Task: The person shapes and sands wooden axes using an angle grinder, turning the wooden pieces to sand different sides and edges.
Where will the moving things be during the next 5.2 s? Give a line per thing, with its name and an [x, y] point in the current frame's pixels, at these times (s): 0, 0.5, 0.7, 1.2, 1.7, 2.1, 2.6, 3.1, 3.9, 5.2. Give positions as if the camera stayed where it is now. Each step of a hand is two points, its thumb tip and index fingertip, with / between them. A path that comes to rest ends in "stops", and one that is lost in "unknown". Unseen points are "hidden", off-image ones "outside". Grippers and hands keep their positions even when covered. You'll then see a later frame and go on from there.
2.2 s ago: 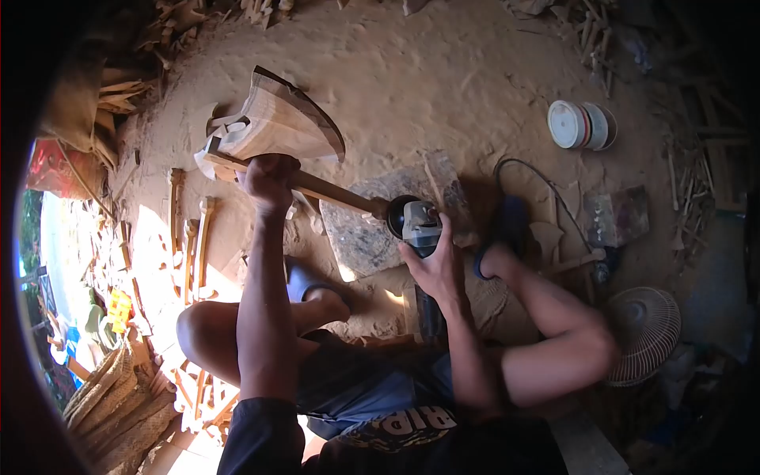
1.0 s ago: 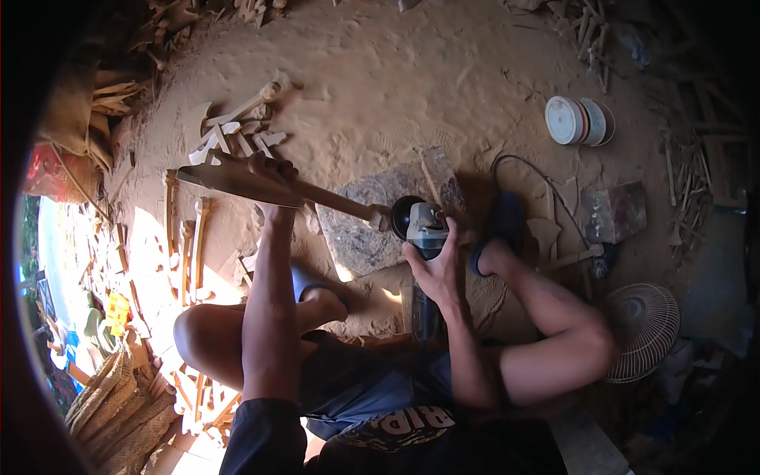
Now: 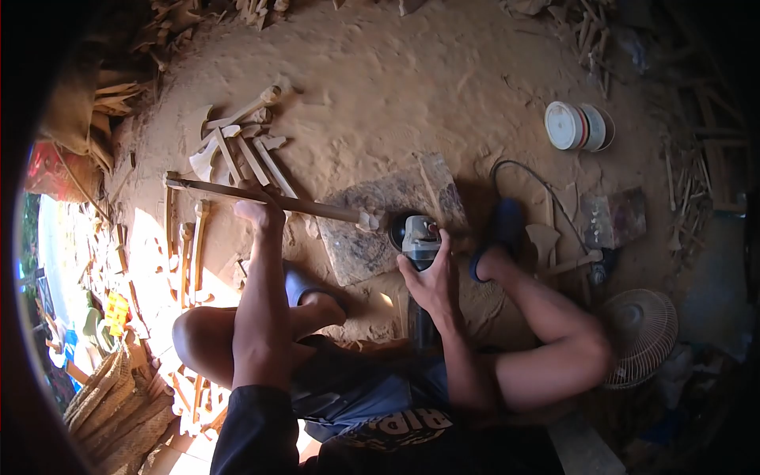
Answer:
wooden axe with knobbed handle: [278, 202] [278, 204] [275, 197] [282, 197] [294, 200] [291, 192] [265, 182] [205, 149] [416, 206] [392, 224]
angle grinder: [422, 256] [423, 258] [426, 253] [419, 258] [419, 256] [432, 256] [460, 262] [455, 260] [529, 282] [427, 238]
left hand: [247, 177]/[253, 188] [243, 180]/[252, 189] [246, 166]/[256, 180] [269, 150]/[272, 171] [267, 153]/[275, 171] [286, 162]/[296, 167] [262, 163]/[264, 172] [264, 174]/[260, 169] [369, 235]/[365, 225] [318, 242]/[315, 252]
right hand: [400, 258]/[442, 229] [401, 258]/[444, 231] [402, 256]/[447, 225] [397, 262]/[441, 229] [395, 260]/[438, 223] [407, 258]/[455, 226] [437, 260]/[487, 227] [429, 263]/[482, 228] [511, 278]/[565, 244] [412, 246]/[440, 201]

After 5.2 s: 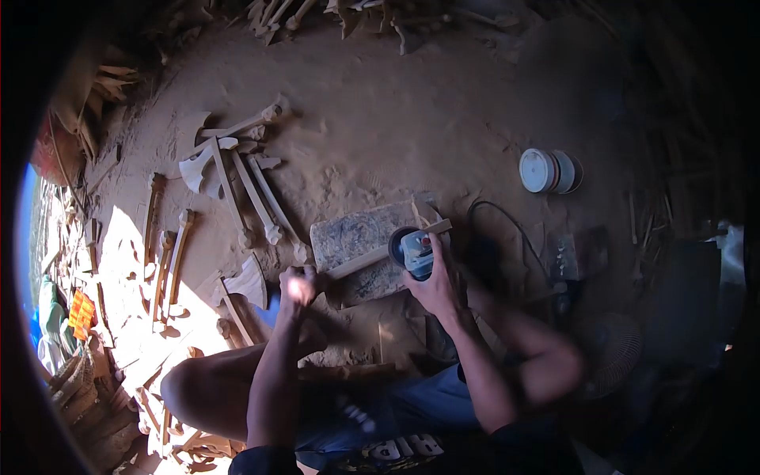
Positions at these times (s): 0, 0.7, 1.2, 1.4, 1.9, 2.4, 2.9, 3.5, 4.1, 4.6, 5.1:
wooden axe with knobbed handle: [380, 254] [406, 243] [397, 257] [385, 257] [396, 252] [382, 259] [395, 246] [395, 249] [401, 242] [371, 257] [366, 260]
angle grinder: [422, 266] [488, 253] [548, 279] [443, 288] [356, 302] [421, 269] [467, 242] [463, 238] [524, 252] [487, 255] [433, 257]
left hand: [308, 266]/[303, 276] [323, 281]/[322, 270] [308, 268]/[322, 286] [311, 276]/[325, 284] [319, 282]/[316, 286] [315, 273]/[312, 282] [315, 281]/[306, 283] [318, 279]/[307, 281] [358, 277]/[362, 252] [345, 285]/[342, 289] [333, 284]/[334, 286]
right hand: [408, 274]/[435, 234] [471, 250]/[510, 225] [527, 267]/[581, 236] [421, 293]/[457, 245] [343, 314]/[356, 261] [408, 278]/[431, 236] [451, 246]/[479, 214] [449, 241]/[477, 209] [510, 242]/[548, 222] [469, 256]/[505, 225] [417, 263]/[444, 225]

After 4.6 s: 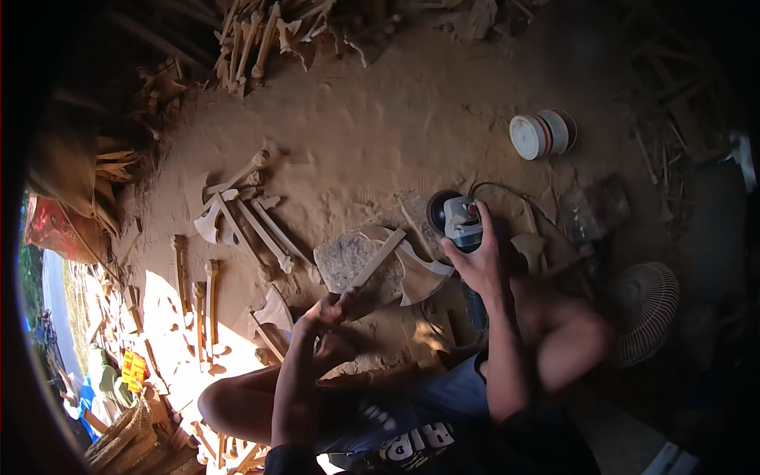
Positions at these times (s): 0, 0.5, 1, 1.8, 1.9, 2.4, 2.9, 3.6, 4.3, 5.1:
wooden axe with knobbed handle: [372, 265] [374, 269] [373, 264] [264, 231] [269, 232] [265, 244] [288, 236] [289, 229] [284, 229] [285, 270]
angle grinder: [467, 237] [422, 252] [441, 238] [481, 243] [482, 240] [475, 257] [378, 293] [371, 292] [380, 291] [385, 263]
left hand: [352, 296]/[353, 300] [346, 297]/[350, 299] [354, 296]/[350, 304] [279, 260]/[302, 256] [255, 263]/[285, 237] [293, 254]/[278, 248] [310, 252]/[305, 245] [309, 245]/[298, 235] [305, 241]/[297, 233] [306, 237]/[306, 246]
right hand: [448, 243]/[479, 203] [408, 261]/[427, 218] [421, 243]/[448, 207] [457, 239]/[501, 198] [457, 241]/[502, 198] [452, 258]/[490, 209] [363, 307]/[375, 255] [359, 305]/[367, 254] [367, 301]/[374, 251] [368, 274]/[392, 221]

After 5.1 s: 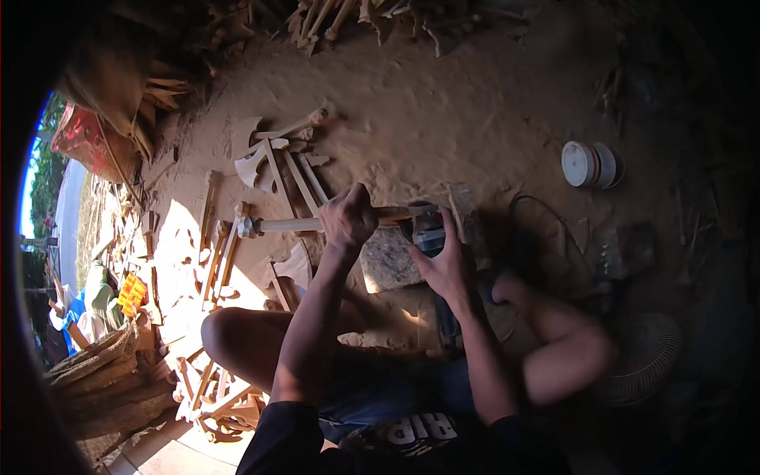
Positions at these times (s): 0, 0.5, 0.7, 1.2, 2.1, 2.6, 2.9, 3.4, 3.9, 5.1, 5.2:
wooden axe with knobbed handle: [332, 223] [332, 219] [332, 218] [335, 222] [382, 270] [382, 270] [377, 262] [411, 243] [380, 252] [416, 235] [416, 236]
angle grinder: [431, 241] [427, 238] [428, 236] [479, 230] [401, 239] [396, 218] [413, 244] [534, 252] [551, 258] [462, 285] [459, 286]
left hand: [362, 196]/[359, 204] [367, 192]/[365, 199] [369, 193]/[367, 200] [405, 188]/[379, 164] [368, 243]/[361, 209] [373, 238]/[350, 209] [362, 236]/[341, 204] [412, 272]/[392, 250] [382, 232]/[387, 229] [410, 194]/[391, 177] [412, 193]/[394, 177]
right hand: [412, 248]/[448, 204] [409, 244]/[443, 200] [410, 242]/[443, 199] [459, 230]/[499, 198] [380, 249]/[412, 201] [377, 229]/[408, 185] [396, 254]/[419, 207] [515, 245]/[559, 214] [530, 250]/[576, 221] [448, 291]/[467, 251] [446, 295]/[464, 255]

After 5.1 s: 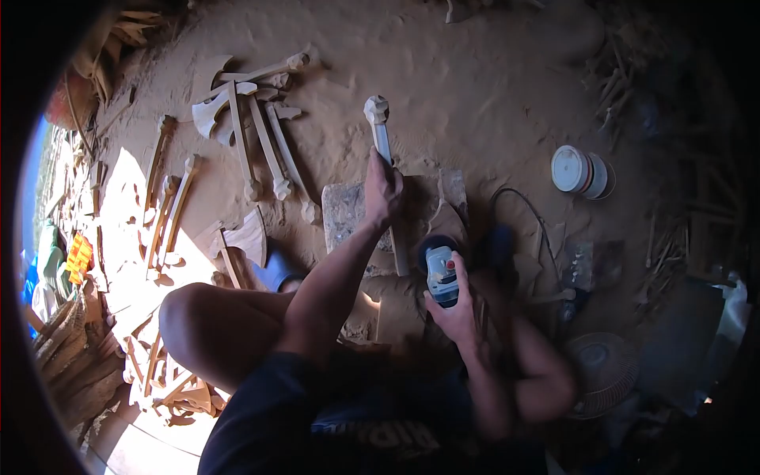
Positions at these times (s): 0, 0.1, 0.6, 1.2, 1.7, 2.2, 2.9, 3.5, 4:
angle grinder: [444, 291] [439, 291] [457, 288] [473, 290] [439, 280] [470, 269] [469, 249] [475, 296] [472, 271]
left hand: [395, 172]/[375, 147] [397, 171]/[378, 147] [399, 172]/[378, 148] [397, 170]/[381, 147] [398, 170]/[379, 146] [399, 173]/[381, 148] [399, 171]/[380, 146] [398, 171]/[380, 146] [401, 170]/[390, 153]
right hand: [426, 295]/[455, 253] [423, 299]/[450, 257] [443, 290]/[474, 255] [455, 289]/[491, 258] [423, 286]/[452, 246] [453, 271]/[489, 242] [450, 248]/[490, 223] [459, 289]/[501, 274] [453, 267]/[496, 249]

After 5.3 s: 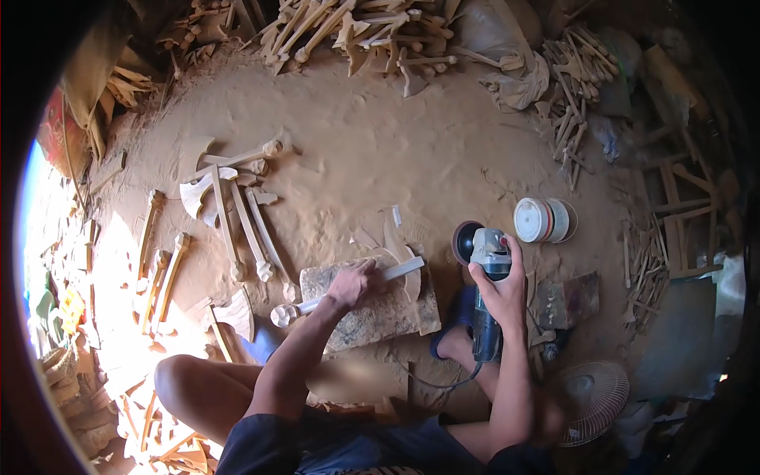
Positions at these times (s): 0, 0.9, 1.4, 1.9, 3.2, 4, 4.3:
wooden axe with knobbed handle: [374, 280] [376, 286] [379, 285] [383, 295] stops
angle grinder: [489, 271] [382, 233] [442, 215] [451, 229] [435, 226] [440, 226] [442, 221]
left hand: [378, 289]/[379, 279] [381, 284]/[379, 279] [378, 290]/[377, 285] [383, 298]/[384, 291] stops
right hand: [475, 266]/[507, 235] [373, 240]/[372, 201] [426, 216]/[439, 180] [436, 232]/[449, 194] [414, 220]/[423, 190] [418, 217]/[432, 193] [421, 212]/[435, 188]

